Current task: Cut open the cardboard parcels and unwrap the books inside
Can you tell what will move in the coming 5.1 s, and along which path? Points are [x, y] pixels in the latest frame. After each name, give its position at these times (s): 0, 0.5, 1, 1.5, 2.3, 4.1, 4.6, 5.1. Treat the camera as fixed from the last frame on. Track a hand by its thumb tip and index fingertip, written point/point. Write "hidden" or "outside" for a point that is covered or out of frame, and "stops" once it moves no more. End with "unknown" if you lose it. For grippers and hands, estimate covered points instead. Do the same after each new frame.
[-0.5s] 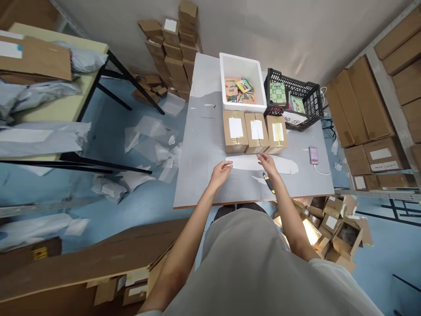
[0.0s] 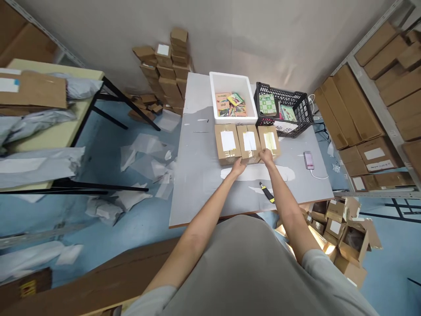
taped cardboard parcel with white label: [249, 144] [240, 175] [238, 184] [241, 198] [239, 197] [240, 192] [239, 194] [239, 190]
right hand: [260, 153]/[258, 154] [246, 189]/[246, 187] [259, 177]/[256, 177] [259, 191]/[259, 182] [260, 203]/[258, 203] [259, 195]/[256, 193] [260, 196]/[257, 197] [257, 201]/[256, 199]

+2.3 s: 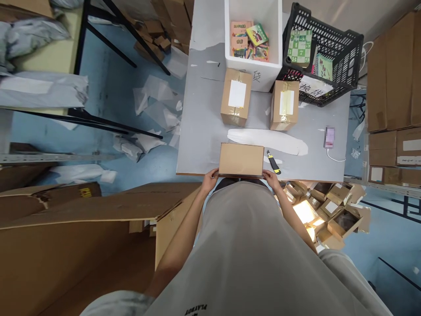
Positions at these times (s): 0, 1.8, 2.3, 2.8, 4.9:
left hand: [221, 171]/[221, 168] [226, 162]/[226, 157] [218, 161]/[221, 162] [222, 168]/[224, 164] [222, 159]/[223, 157]
right hand: [262, 171]/[260, 171] [262, 164]/[260, 161] [263, 164]/[260, 165] [259, 169]/[259, 166] [260, 161]/[257, 159]

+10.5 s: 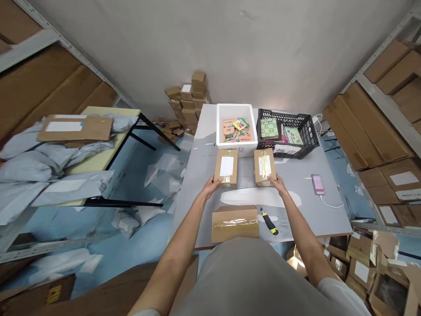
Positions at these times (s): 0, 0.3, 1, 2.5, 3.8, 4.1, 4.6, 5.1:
cardboard parcel with yellow-taped label: [264, 167] [247, 166] [243, 167] stops
black and yellow utility knife: [269, 222] [269, 222] [269, 222] [232, 233] [243, 231] [259, 228] [271, 223] [256, 220]
left hand: [226, 177]/[220, 174] [224, 177]/[219, 174] [218, 180]/[216, 175] [223, 238]/[223, 224] [221, 241]/[223, 226] [222, 239]/[223, 225] [223, 231]/[220, 220] [224, 223]/[219, 223]
right hand: [266, 176]/[269, 174] [251, 178]/[254, 173] [249, 177]/[250, 173] [230, 235]/[236, 233] [246, 231]/[250, 231] [259, 232]/[265, 227] [269, 226]/[273, 224] [256, 222]/[258, 219]

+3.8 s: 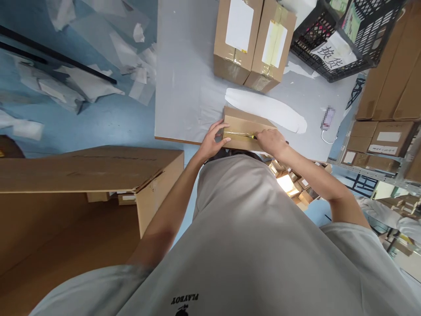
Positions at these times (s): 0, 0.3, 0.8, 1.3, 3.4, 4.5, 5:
taped cardboard parcel with white label: [247, 132] [248, 131] [246, 129] [248, 128] [256, 126] [260, 124] [262, 126]
black and yellow utility knife: [254, 137] [271, 140] [284, 138] [269, 131] [286, 127] [248, 133] [253, 153]
left hand: [231, 140]/[229, 126] [231, 138]/[227, 126] [231, 131]/[224, 119] [234, 122]/[224, 121] [238, 117]/[235, 113] [248, 116]/[246, 114] [248, 116]/[245, 115]
right hand: [257, 138]/[259, 140] [270, 142]/[273, 141] [283, 140]/[282, 141] [269, 133]/[268, 133] [277, 125]/[277, 129] [249, 140]/[249, 130] [255, 161]/[253, 152]

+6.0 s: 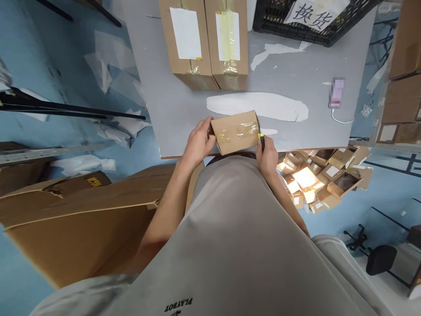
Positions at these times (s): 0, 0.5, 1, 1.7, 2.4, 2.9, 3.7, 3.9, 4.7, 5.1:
black and yellow utility knife: [261, 138] [263, 138] [261, 134] [263, 147] [262, 144] [268, 146] [262, 133] [265, 128] [221, 141] [220, 139]
left hand: [215, 136]/[216, 118] [254, 135]/[259, 123] [252, 135]/[258, 122] [252, 134]/[256, 123] [250, 134]/[255, 123] [251, 135]/[253, 121] [207, 141]/[196, 126] [213, 136]/[205, 121] [217, 142]/[214, 123] [216, 139]/[214, 121]
right hand: [260, 142]/[259, 135] [263, 141]/[260, 130] [264, 138]/[261, 134] [266, 152]/[264, 146] [264, 149]/[264, 141] [265, 147]/[261, 152] [252, 131]/[256, 135] [261, 128]/[261, 133] [230, 144]/[221, 135] [229, 142]/[223, 133]

